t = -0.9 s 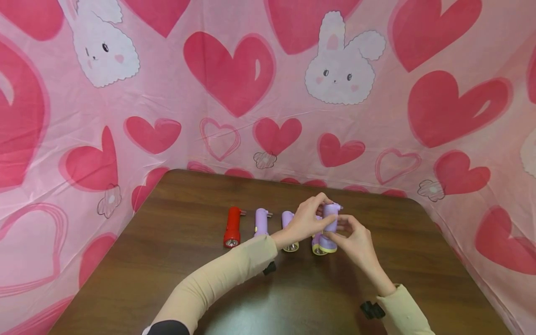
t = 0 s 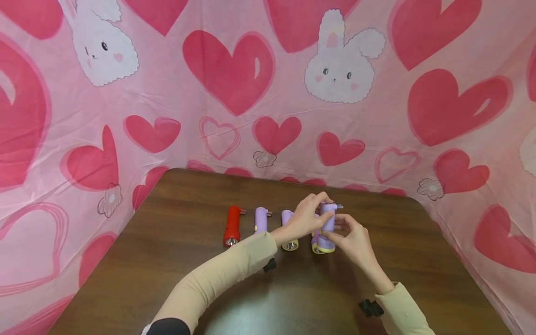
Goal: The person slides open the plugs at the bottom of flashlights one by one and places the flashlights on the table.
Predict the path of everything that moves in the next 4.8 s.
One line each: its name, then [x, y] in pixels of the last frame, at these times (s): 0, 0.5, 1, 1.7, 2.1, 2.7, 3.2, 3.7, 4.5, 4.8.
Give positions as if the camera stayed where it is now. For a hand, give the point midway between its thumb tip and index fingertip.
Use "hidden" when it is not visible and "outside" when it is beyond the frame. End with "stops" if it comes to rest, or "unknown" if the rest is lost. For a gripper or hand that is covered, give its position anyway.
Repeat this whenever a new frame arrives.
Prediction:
purple flashlight with yellow rim: [327, 228] [328, 227] [330, 227] [334, 226] [336, 227] [339, 228] [344, 231] [344, 232] [346, 234] [346, 236]
left hand: [334, 211] [334, 210] [335, 209] [337, 208] [340, 209] [341, 210] [344, 213] [345, 214] [347, 219] [347, 221]
right hand: [328, 227] [329, 227] [332, 226] [336, 225] [338, 226] [342, 228] [345, 231] [348, 232] [349, 235] [350, 237]

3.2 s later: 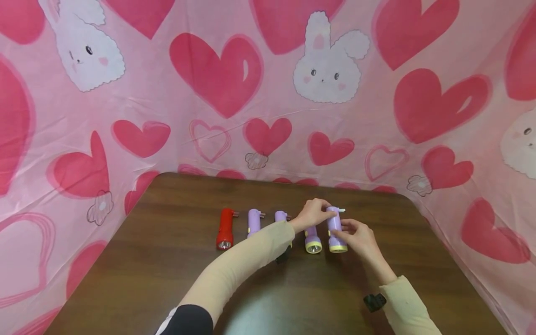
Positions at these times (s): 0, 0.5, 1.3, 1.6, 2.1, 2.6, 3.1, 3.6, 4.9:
left hand: [335, 212] [337, 213] [339, 217] [339, 219] [339, 221] [338, 224] [339, 225] [339, 225] [323, 214]

